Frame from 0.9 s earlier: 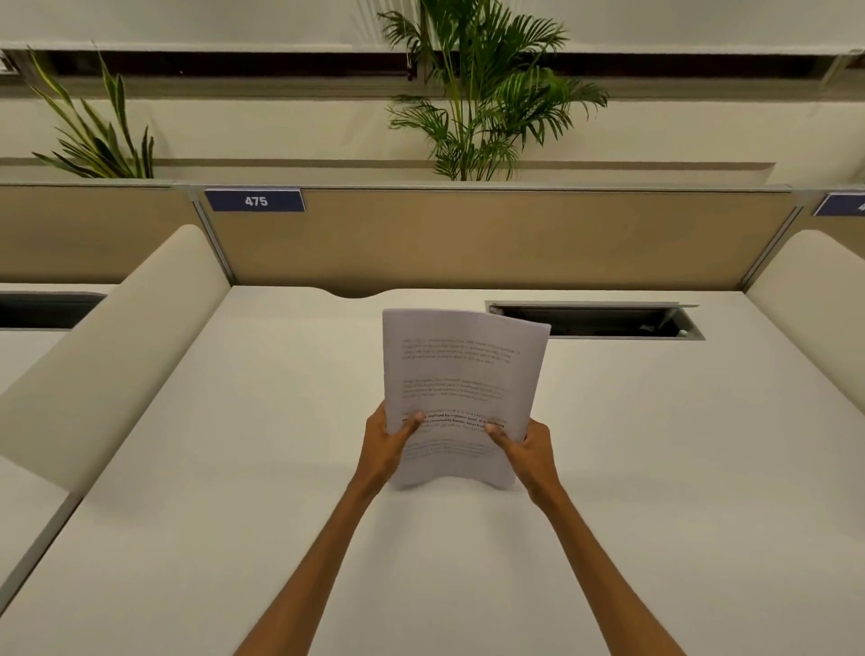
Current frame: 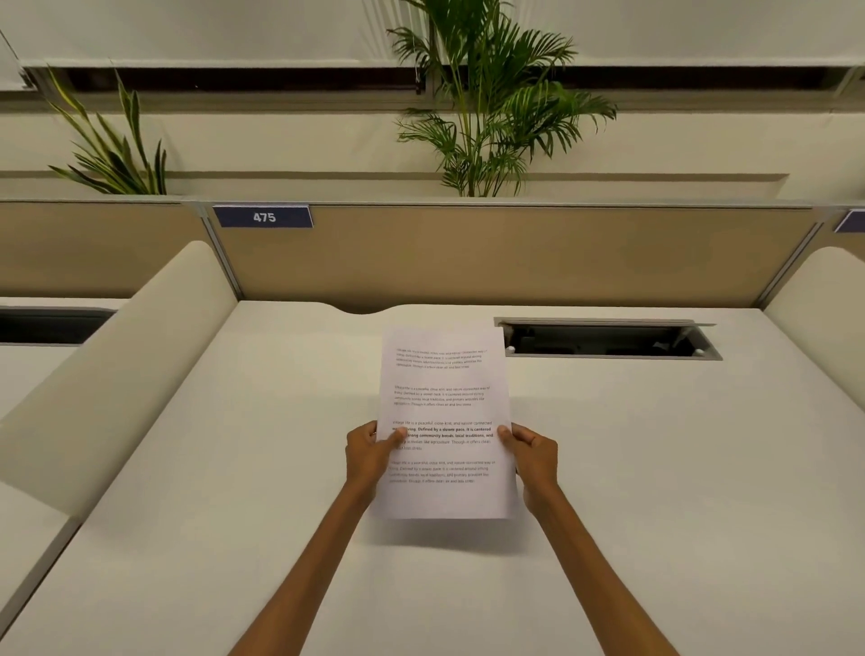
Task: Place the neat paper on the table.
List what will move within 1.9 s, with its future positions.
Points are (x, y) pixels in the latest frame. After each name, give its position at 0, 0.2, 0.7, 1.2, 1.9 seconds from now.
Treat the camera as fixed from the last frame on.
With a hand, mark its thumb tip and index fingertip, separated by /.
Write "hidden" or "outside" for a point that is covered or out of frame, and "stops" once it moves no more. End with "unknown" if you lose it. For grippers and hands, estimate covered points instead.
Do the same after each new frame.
stack of printed white paper: (443, 421) (434, 412) (390, 374) (342, 369) (342, 372)
left hand: (404, 431)/(398, 430) (378, 415)/(383, 430) (339, 377)/(347, 380) (295, 373)/(302, 376) (296, 375)/(290, 376)
right hand: (497, 432)/(495, 429) (484, 421)/(483, 420) (436, 377)/(434, 379) (385, 371)/(387, 376) (382, 370)/(390, 371)

